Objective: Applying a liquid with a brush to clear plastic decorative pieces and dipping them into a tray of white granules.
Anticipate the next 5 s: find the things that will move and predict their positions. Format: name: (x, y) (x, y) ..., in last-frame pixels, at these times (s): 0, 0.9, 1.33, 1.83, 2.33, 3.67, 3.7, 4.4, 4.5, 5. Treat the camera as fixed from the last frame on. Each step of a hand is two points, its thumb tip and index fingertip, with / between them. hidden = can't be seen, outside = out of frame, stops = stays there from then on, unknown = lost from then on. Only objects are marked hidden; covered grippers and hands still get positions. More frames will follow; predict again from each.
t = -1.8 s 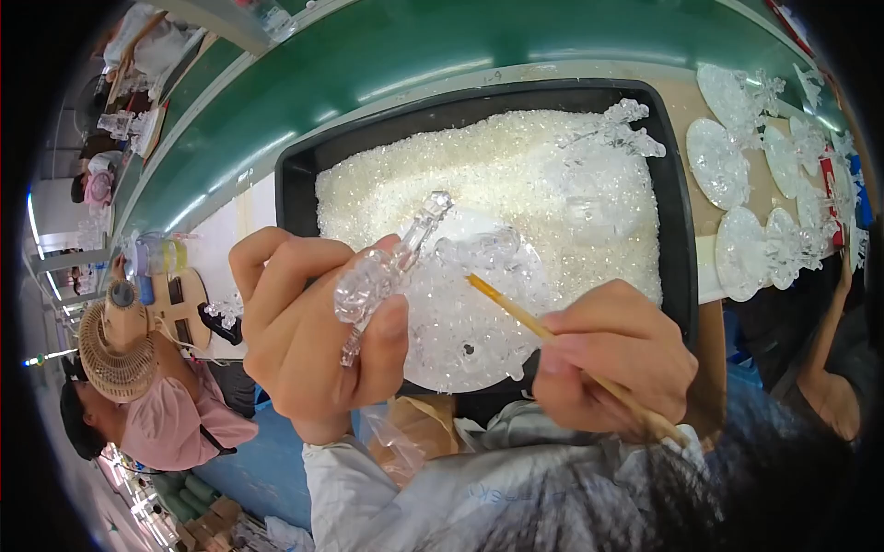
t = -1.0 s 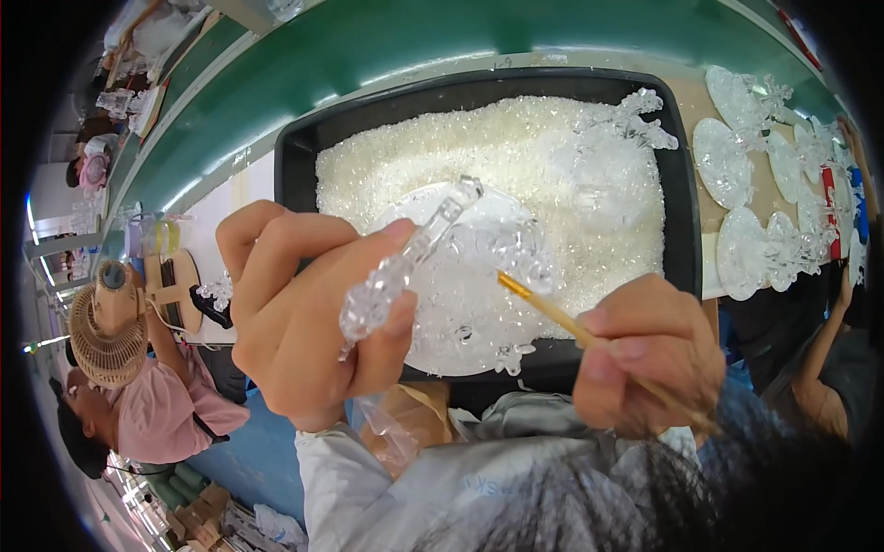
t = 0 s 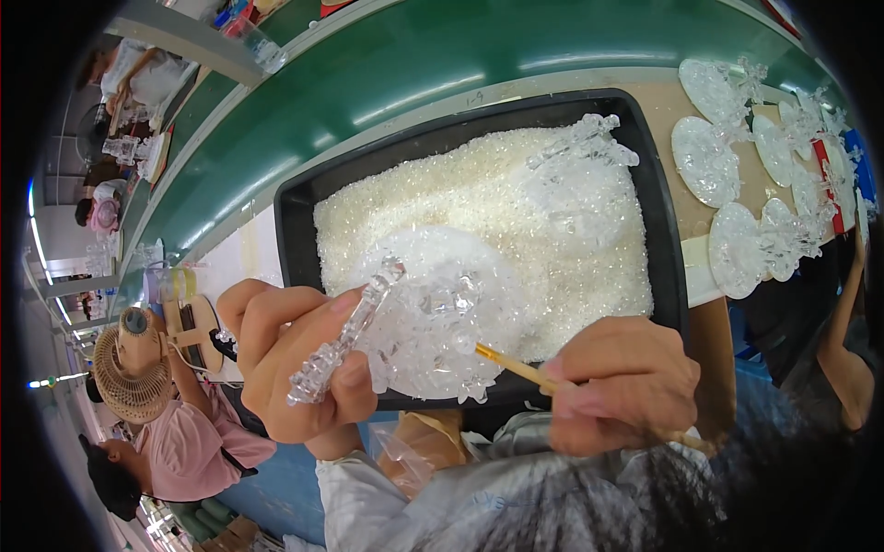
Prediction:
thin wooden brush with gold ferrule: (580, 395) (508, 395) (505, 389) (520, 398) (514, 406) (544, 398) (544, 397) (566, 379) (554, 380) (568, 390)
clear plastic cross ornament on round base: (421, 316) (412, 318) (423, 314) (419, 317) (414, 311) (409, 314) (410, 313) (405, 315) stops
left hand: (366, 340)/(346, 290) (386, 350)/(360, 301) (387, 348)/(365, 298) (382, 346)/(354, 300) (371, 335)/(343, 294) (364, 329)/(336, 288) (361, 331)/(334, 289) (359, 333)/(327, 291) (359, 332)/(327, 290) (351, 331)/(321, 289)
right hand: (551, 397)/(579, 386) (501, 421)/(497, 411) (501, 420)/(500, 401) (498, 404)/(499, 383) (498, 427)/(511, 403) (533, 396)/(553, 392) (533, 400)/(550, 397) (550, 385)/(581, 384) (547, 381)/(571, 378) (554, 400)/(578, 399)

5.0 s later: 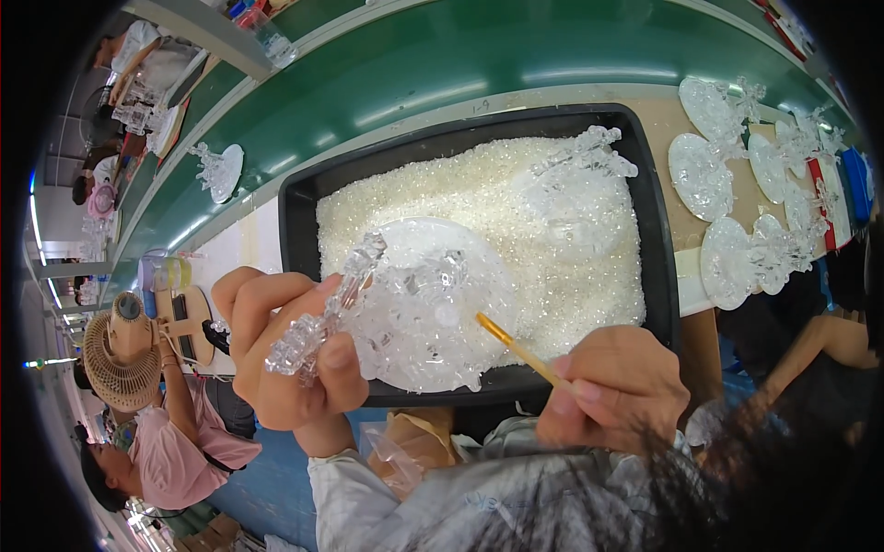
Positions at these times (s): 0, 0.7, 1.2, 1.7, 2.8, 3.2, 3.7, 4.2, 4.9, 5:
thin wooden brush with gold ferrule: (566, 386) (567, 400) (561, 411) (582, 401) (595, 395) (600, 405) (600, 407) (566, 398) (479, 410) (480, 415)
clear plastic cross ornament on round base: (406, 305) (408, 304) (406, 306) (400, 308) (394, 334) (390, 351) (400, 353) (381, 281) (399, 292) (400, 295)
left hand: (357, 320)/(328, 279) (340, 338)/(318, 283) (326, 345)/(311, 281) (285, 346)/(298, 282) (291, 383)/(302, 305) (305, 388)/(303, 344) (315, 393)/(307, 348) (318, 242)/(307, 227) (335, 248)/(310, 227) (336, 249)/(311, 228)
right hand: (551, 398)/(578, 391) (531, 417)/(568, 402) (539, 441)/(572, 410) (533, 423)/(605, 394) (571, 423)/(622, 396) (576, 421)/(623, 397) (577, 431)/(624, 410) (557, 417)/(605, 406) (474, 431)/(480, 415) (474, 437)/(482, 419)

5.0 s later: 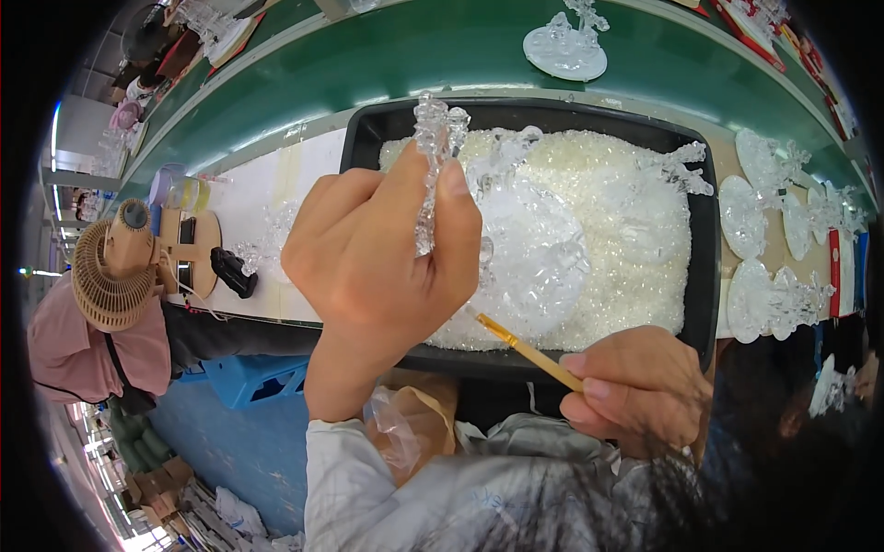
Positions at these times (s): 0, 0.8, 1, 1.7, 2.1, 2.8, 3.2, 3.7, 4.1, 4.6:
thin wooden brush with gold ferrule: (570, 381) (579, 388) (628, 392) (681, 381) (838, 254) (728, 53) (689, 73) (558, 152) (585, 181) (541, 211)
clear plastic cross ornament on round base: (504, 241) (512, 238) (505, 234) (518, 218) (556, 43) (613, 37) stops
clear plastic cross ornament on round base: (566, 46) (566, 46) (566, 46) (566, 46) (566, 46) (716, 88) (643, 0) (522, 186) (555, 202) (542, 236)
left hand: (446, 175)/(431, 143) (441, 177)/(428, 153) (434, 173)/(420, 156) (394, 155)/(408, 176) outside (521, 131)/(523, 95) (464, 287)/(490, 233) (466, 284)/(442, 195) (469, 306)/(434, 209) (499, 292)/(482, 219)
right hand: (548, 408)/(586, 382) (561, 402)/(598, 382) (600, 400)/(649, 390) (653, 374)/(688, 373) (839, 223)/(839, 215) (723, 59)/(729, 57) outside (538, 158)/(529, 149) (586, 221)/(564, 158) (549, 254)/(564, 209)

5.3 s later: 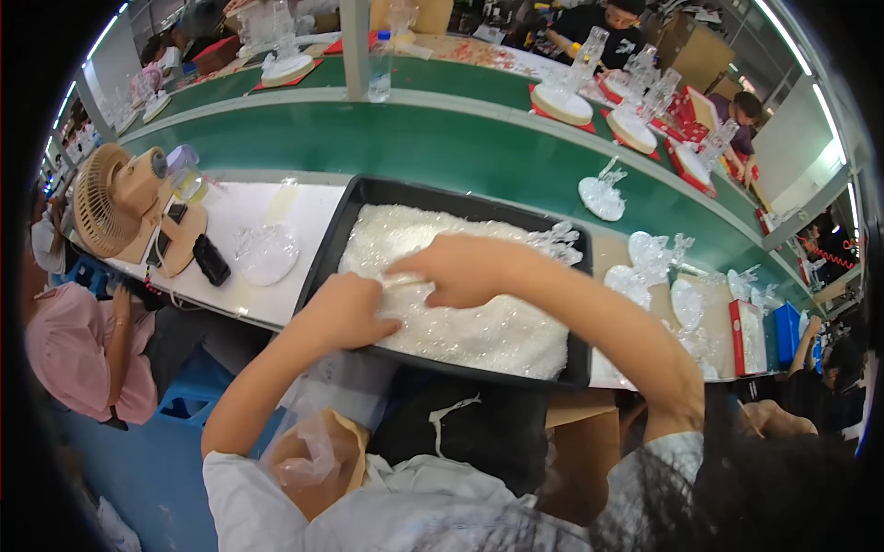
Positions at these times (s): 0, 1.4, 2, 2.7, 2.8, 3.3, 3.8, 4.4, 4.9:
thin wooden brush with gold ferrule: (421, 279) (479, 228) (500, 291) (482, 293) (484, 291) (493, 309) (523, 305) (493, 298) (504, 284)
clear plastic cross ornament on round base: (421, 293) (424, 263) (439, 273) (417, 267) (421, 264) (417, 246) (431, 236) (422, 248) (411, 243)
left hand: (381, 330)/(368, 302) (379, 273)/(379, 234) (405, 234)/(414, 209) (362, 224)/(407, 215) (357, 219)/(389, 205) (355, 233)/(373, 207) (360, 241)/(383, 198) (382, 255)/(397, 238) (389, 253)/(396, 210)
right hand: (425, 301)/(392, 268) (436, 249)/(456, 238) (484, 289)/(499, 293) (464, 288)/(477, 290) (465, 287)/(479, 288) (474, 288)/(480, 283) (503, 273)/(496, 259) (483, 279)/(492, 268) (463, 258)/(471, 272)

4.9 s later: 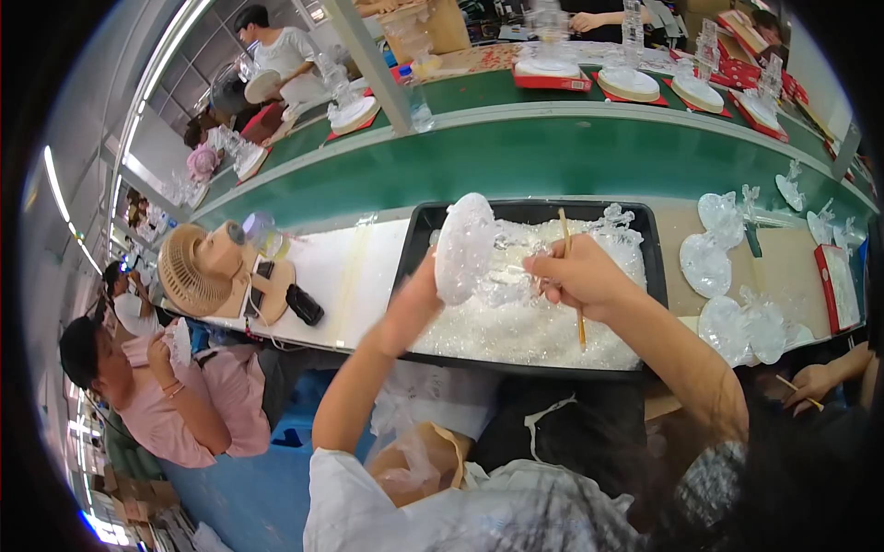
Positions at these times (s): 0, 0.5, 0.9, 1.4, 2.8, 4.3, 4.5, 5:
thin wooden brush with gold ferrule: (573, 279) (544, 269) (533, 224) (557, 248) (655, 270) (531, 352) (528, 353) (546, 358)
clear plastic cross ornament on round base: (481, 255) (473, 268) (503, 283) (521, 285) (510, 268) (496, 209) (502, 219) (516, 241)
left hand: (455, 271)/(456, 229) (341, 248)/(362, 197) (513, 255)/(523, 232) (516, 254)/(520, 244) (503, 227)/(513, 199) (472, 209)/(469, 210) (475, 207)/(472, 209) unknown
right hand: (528, 261)/(540, 274) (524, 264)/(536, 255) (523, 241)/(519, 226) (542, 246)/(546, 235) (666, 227)/(627, 229) (507, 374)/(522, 350) (501, 372)/(518, 353) (538, 383)/(547, 355)

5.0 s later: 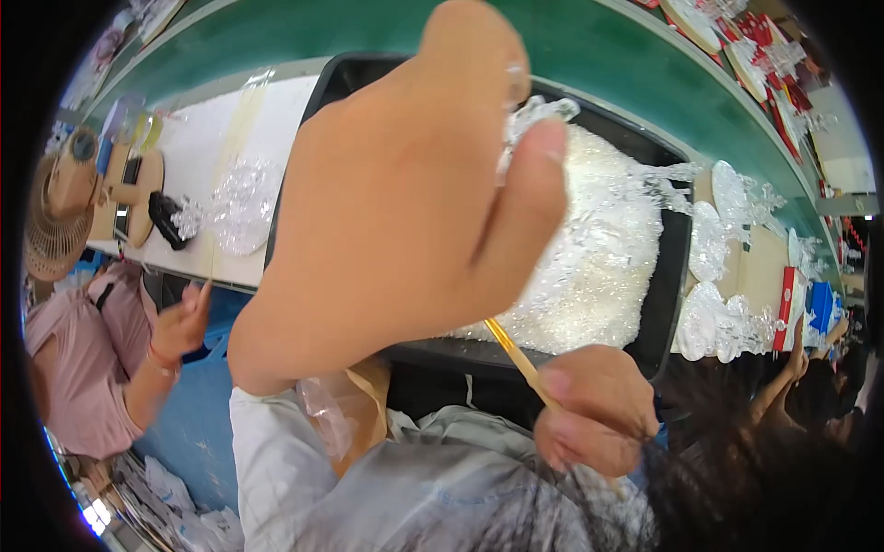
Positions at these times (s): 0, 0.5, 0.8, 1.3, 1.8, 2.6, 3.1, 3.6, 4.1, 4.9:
thin wooden brush with gold ferrule: (550, 400) (633, 371) (559, 351) (578, 354) (599, 360) (543, 372) (572, 395) (558, 377) (545, 370) (568, 374)
clear plastic cross ornament on round base: (565, 193) (576, 248) (574, 239) (589, 237) (589, 251) (610, 259) (597, 251) (617, 241) (598, 246) (611, 245)
right hand: (530, 431)/(556, 405) (610, 387)/(656, 367) (541, 377)/(562, 354) (551, 366)/(577, 342) (556, 346)/(596, 342) (539, 394)/(564, 377) (551, 408)/(585, 416) (536, 394)/(563, 374) (535, 385)/(554, 367) (539, 385)/(569, 365)

